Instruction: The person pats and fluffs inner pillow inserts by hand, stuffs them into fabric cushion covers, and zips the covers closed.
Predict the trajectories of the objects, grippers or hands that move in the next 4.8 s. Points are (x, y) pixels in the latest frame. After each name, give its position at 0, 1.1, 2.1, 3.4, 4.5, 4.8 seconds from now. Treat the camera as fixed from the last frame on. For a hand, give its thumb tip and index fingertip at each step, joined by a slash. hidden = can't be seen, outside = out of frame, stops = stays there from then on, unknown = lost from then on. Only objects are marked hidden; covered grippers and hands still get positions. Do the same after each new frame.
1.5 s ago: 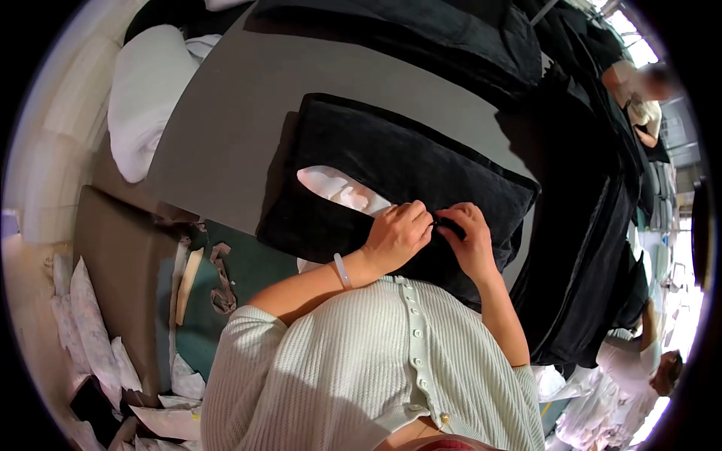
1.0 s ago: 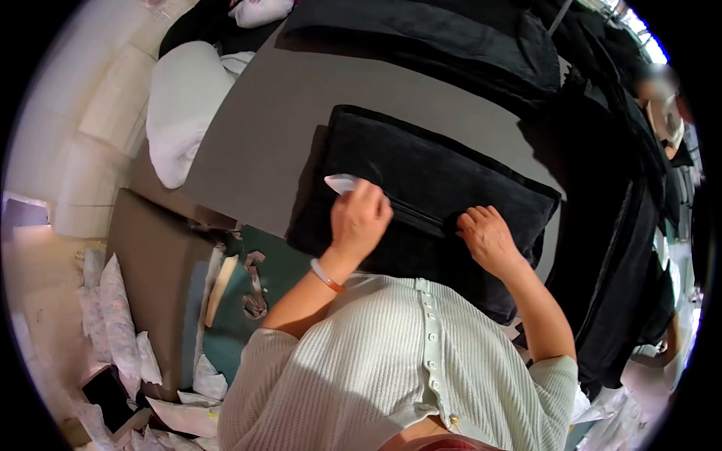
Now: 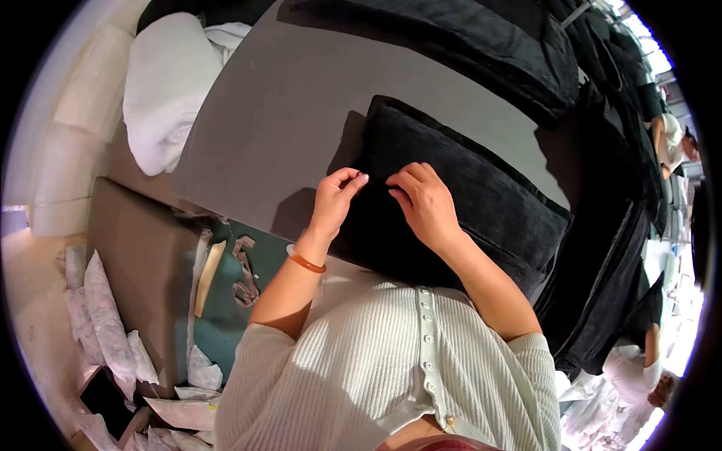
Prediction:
black velvet cushion: (457, 203) (402, 170) (391, 165) (407, 178) (402, 170) (397, 165)
left hand: (365, 175)/(366, 179) (356, 193)/(356, 178) (350, 179)/(348, 175) (364, 182)/(362, 181) (355, 191)/(357, 181) (346, 195)/(350, 185)
right hand: (395, 195)/(395, 186) (362, 182)/(362, 176) (364, 185)/(361, 179) (370, 210)/(371, 202) (365, 185)/(366, 178) (360, 181)/(360, 178)

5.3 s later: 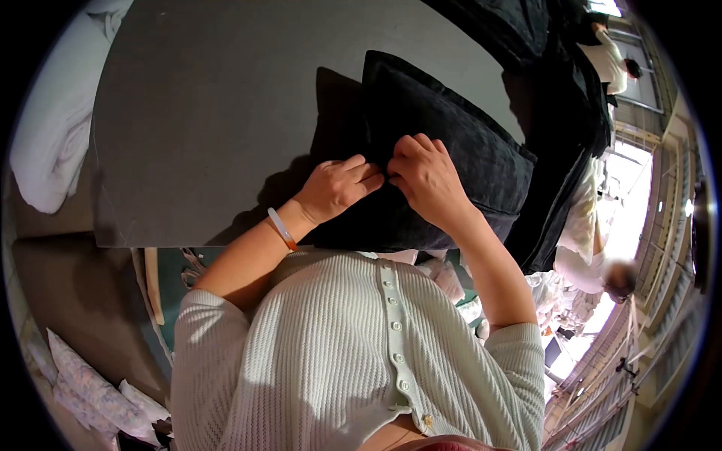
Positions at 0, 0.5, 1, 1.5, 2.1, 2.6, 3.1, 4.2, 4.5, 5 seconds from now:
black velvet cushion: (438, 160) (438, 154) (434, 156) (447, 165) (461, 183) (459, 180) (462, 181) (452, 179) (450, 178) (432, 170)
left hand: (372, 180)/(376, 176) (373, 173)/(373, 166) (377, 177)/(376, 172) (394, 192)/(385, 180) (395, 208)/(379, 195) (383, 199)/(379, 188) (397, 194)/(398, 186) (383, 170)/(370, 162) (381, 145)/(367, 124) (380, 138)/(360, 122)
right hand: (396, 178)/(395, 177) (398, 175)/(397, 175) (425, 186)/(429, 174) (419, 207)/(429, 203) (421, 207)/(435, 204) (425, 216)/(433, 212) (427, 225)/(430, 218) (565, 355)/(558, 335) (583, 372)/(579, 370) (589, 328)/(591, 325)

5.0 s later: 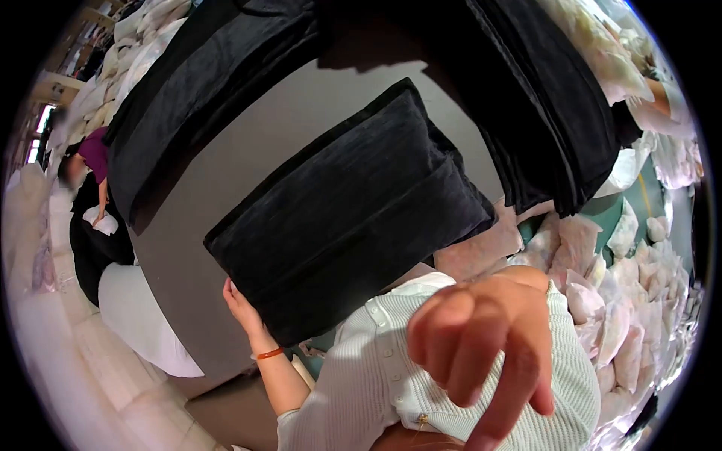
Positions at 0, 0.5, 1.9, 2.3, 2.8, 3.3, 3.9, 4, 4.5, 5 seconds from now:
black velvet cushion: (347, 216) (348, 214) (314, 189) (325, 203) (332, 194) (294, 205) (318, 202) (330, 193) (340, 188) (365, 185)
left hand: (230, 284)/(230, 276) (228, 281)/(231, 274) (226, 271)/(232, 281) (230, 281)/(234, 286) (218, 235)/(227, 240) (211, 227)/(181, 218) (238, 242)/(218, 233) (234, 272)/(217, 265) (284, 218)/(260, 197) (278, 215)/(258, 197)
right hand: (546, 416)/(450, 444) (572, 290)/(493, 320) (459, 148)/(458, 157) (460, 156)/(463, 162) (429, 105)/(439, 117) (399, 118)/(398, 84) (422, 141)/(431, 116) (450, 152)/(458, 131) (378, 181)/(378, 140) (414, 132)/(443, 119)

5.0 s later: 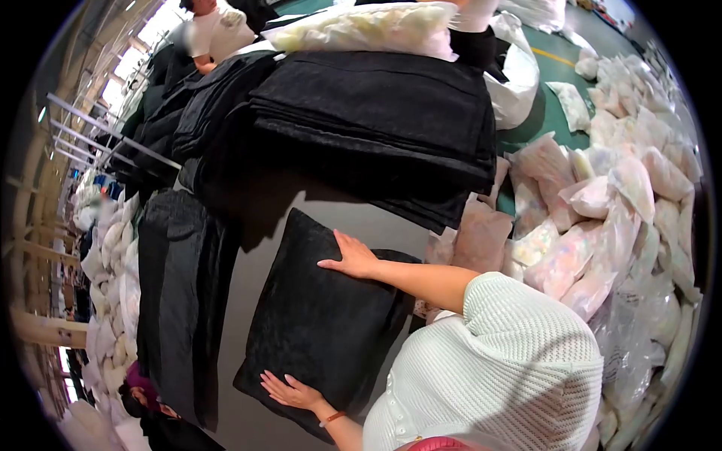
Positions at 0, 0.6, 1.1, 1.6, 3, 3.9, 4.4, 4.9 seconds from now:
black velvet cushion: (322, 321) (359, 327) (603, 241) (621, 109) hidden hidden hidden hidden
pastel foam-filled pillow insert: (561, 259) (561, 259) (561, 259) (561, 259) (565, 236) (558, 191) (467, 110) outside
left hand: (286, 375)/(267, 371) (289, 426)/(281, 411) (466, 293)/(460, 261) (464, 259)/(450, 247) (409, 280)/(399, 267) (431, 262)/(406, 244) (425, 332)/(391, 310) (322, 434)/(314, 427)
right hand: (321, 264)/(338, 230) (422, 295)/(417, 288) (631, 337)/(626, 319) (636, 125)/(631, 123) (547, 263)/(555, 259) (585, 199)/(578, 199) (570, 136)/(541, 117) outside

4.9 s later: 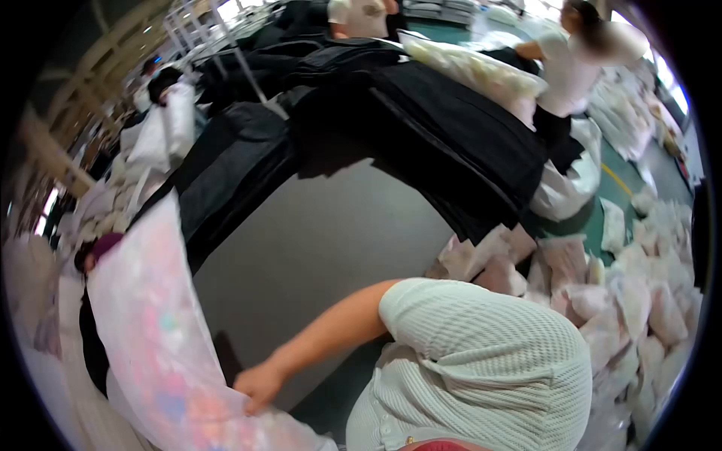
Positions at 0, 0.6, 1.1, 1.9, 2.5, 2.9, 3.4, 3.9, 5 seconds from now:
pastel foam-filled pillow insert: (164, 350) (267, 290) stops
bundle of black cushion covers: (457, 130) (457, 130) (457, 130) (464, 129) (468, 128) (469, 147) (434, 181) (344, 269) (320, 264)
left hand: (274, 339)/(268, 335) (357, 300)/(354, 301) (479, 186)/(481, 178) (503, 136)/(507, 125) (523, 165)/(536, 144) (527, 106)/(528, 100) (375, 198)/(376, 199) (249, 334)/(242, 331) (435, 203)/(426, 175)
right hand: (255, 412)/(247, 408) (524, 174)/(524, 167) (537, 178)/(535, 178) (528, 178)/(521, 184) (520, 161)/(509, 157) (529, 152)/(513, 144) (527, 176)/(505, 169) (403, 177)/(390, 186) (301, 121)/(287, 114)

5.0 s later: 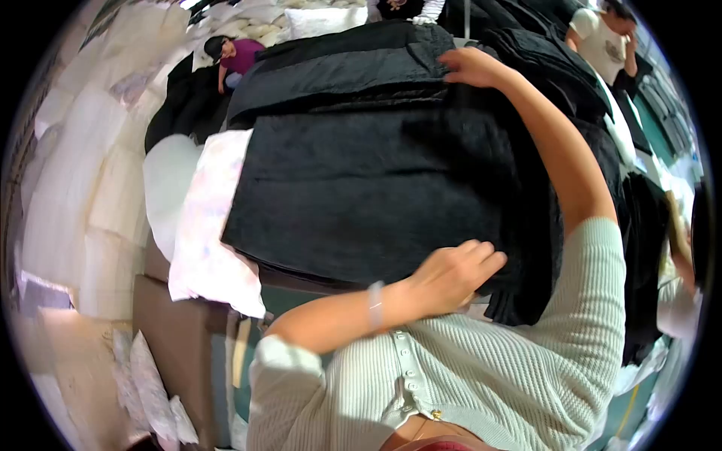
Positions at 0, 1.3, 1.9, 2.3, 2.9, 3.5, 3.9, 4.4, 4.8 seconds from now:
pastel foam-filled pillow insert: (214, 225) (214, 225) (233, 214) (245, 142) (346, 183) (345, 179) (333, 215) (353, 210) (352, 211)
left hand: (468, 288)/(490, 258) (275, 226)/(275, 214) (192, 220)/(186, 222) (172, 190)/(172, 181) (325, 222)/(321, 192) (252, 213)/(241, 214) (278, 196)/(271, 171) (309, 182)/(297, 160) (299, 186)/(289, 168)
right hand: (448, 81)/(441, 63) (382, 185)/(380, 187) (143, 339)/(122, 284) (315, 211)/(315, 178) (395, 206)/(401, 168) (455, 155)/(458, 154) (395, 195)/(389, 163) (339, 192)/(337, 162) (345, 207)/(341, 174)

